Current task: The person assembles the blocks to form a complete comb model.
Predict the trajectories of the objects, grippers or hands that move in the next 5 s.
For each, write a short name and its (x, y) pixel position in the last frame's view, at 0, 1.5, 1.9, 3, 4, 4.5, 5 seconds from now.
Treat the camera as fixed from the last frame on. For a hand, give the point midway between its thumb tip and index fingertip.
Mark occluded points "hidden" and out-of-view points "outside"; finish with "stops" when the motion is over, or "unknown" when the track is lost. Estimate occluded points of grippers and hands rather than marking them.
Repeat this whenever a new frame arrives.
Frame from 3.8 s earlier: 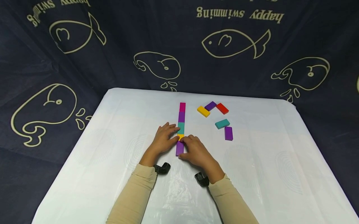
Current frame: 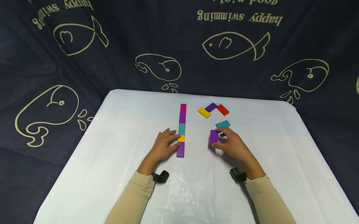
purple rectangular block: (214, 138) (182, 165) stops
left hand: (180, 141) (180, 141) (180, 141) (180, 141) (183, 119) (184, 116) (185, 119)
right hand: (215, 138) (181, 165) (181, 167) (180, 164) (215, 119) (207, 112) (205, 113)

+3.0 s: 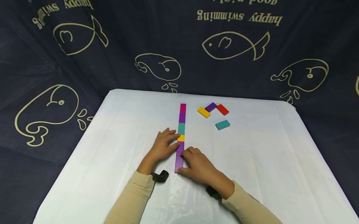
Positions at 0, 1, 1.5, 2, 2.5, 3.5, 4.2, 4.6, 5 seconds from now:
yellow rectangular block: (204, 113) (204, 113) (204, 113) (203, 112) (201, 113) (196, 108) (191, 107) stops
left hand: (179, 140) (183, 119) stops
right hand: (180, 164) (214, 119) (207, 112) (204, 113) (204, 113) (198, 108) (193, 107) stops

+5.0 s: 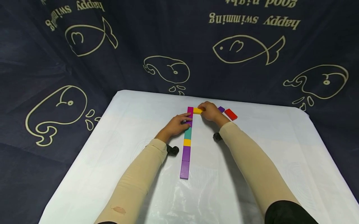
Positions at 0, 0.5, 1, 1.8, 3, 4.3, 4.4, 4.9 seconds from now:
dark violet rectangular block: (221, 110) (221, 110) (221, 110) (221, 110) (218, 112) (215, 112) (214, 112) (206, 115)
right hand: (200, 110) (200, 111) (200, 110) (201, 109) (220, 110) (215, 111) (214, 111) (206, 114)

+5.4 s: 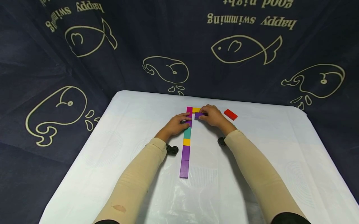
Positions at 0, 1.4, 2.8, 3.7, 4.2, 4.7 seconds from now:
teal rectangular block: (229, 130) (229, 130) (230, 130) (228, 129) (218, 125) (203, 123)
right hand: (200, 116) (197, 117) (231, 129) (229, 129) (218, 124) (203, 122)

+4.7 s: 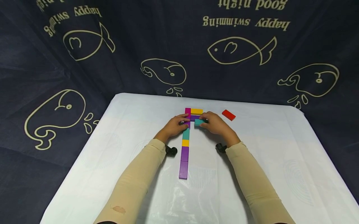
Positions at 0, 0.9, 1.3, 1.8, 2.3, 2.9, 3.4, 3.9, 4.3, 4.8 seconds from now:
red rectangular block: (228, 115) (228, 115) (228, 115) (228, 115) (228, 115) (226, 113) (227, 113) (227, 113) (224, 112) (215, 117)
right hand: (201, 123) (195, 126) (195, 126) (195, 126) (211, 115) (226, 111) (228, 113) (228, 113) (225, 112) (216, 117)

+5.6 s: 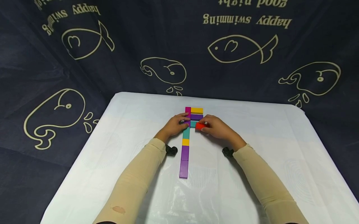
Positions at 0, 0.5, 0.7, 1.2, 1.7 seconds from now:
red rectangular block: (201, 127) (197, 131) stops
right hand: (201, 127) (195, 131) stops

